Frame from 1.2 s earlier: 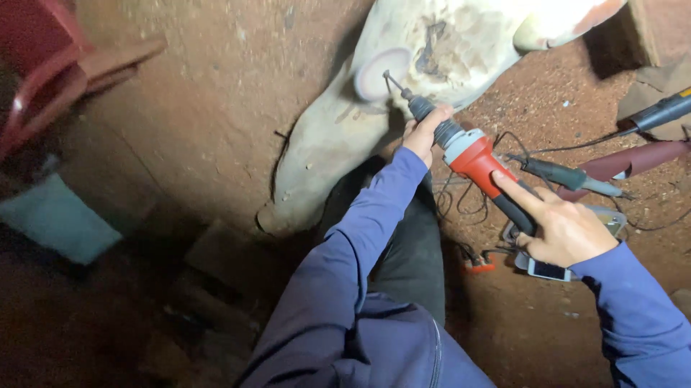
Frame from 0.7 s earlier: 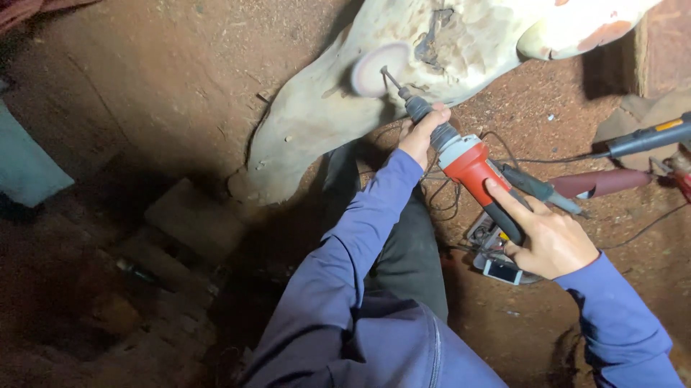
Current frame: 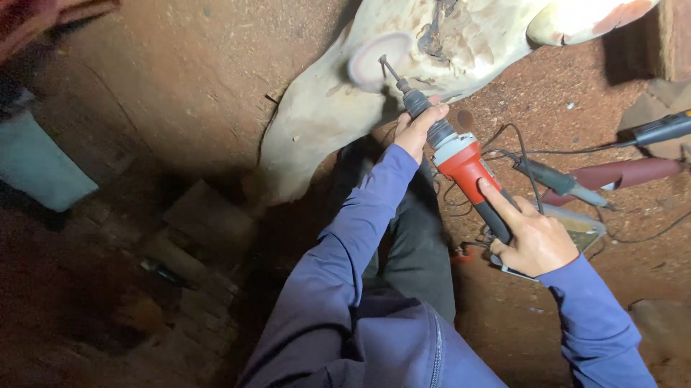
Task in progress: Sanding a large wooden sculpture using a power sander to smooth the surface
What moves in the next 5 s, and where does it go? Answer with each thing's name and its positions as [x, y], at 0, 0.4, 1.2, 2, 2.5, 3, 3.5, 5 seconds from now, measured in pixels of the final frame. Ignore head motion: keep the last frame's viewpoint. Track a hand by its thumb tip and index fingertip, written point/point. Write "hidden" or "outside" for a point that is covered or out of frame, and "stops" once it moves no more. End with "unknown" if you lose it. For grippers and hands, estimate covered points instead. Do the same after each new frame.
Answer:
red and black power sander: [457, 155] [425, 152] [390, 130] [395, 144] [396, 140] [402, 147] [382, 142] [381, 176]
left hand: [445, 108]/[435, 100] [447, 102]/[425, 103] [414, 81]/[403, 73] [410, 90]/[397, 90] [408, 82]/[393, 83] [415, 94]/[400, 94] [391, 90]/[380, 90] [382, 132]/[388, 119]
right hand: [502, 247]/[485, 181] [438, 243]/[444, 186] [385, 223]/[402, 167] [401, 238]/[412, 178] [401, 235]/[414, 175] [404, 239]/[420, 178] [394, 235]/[401, 178] [386, 258]/[394, 206]

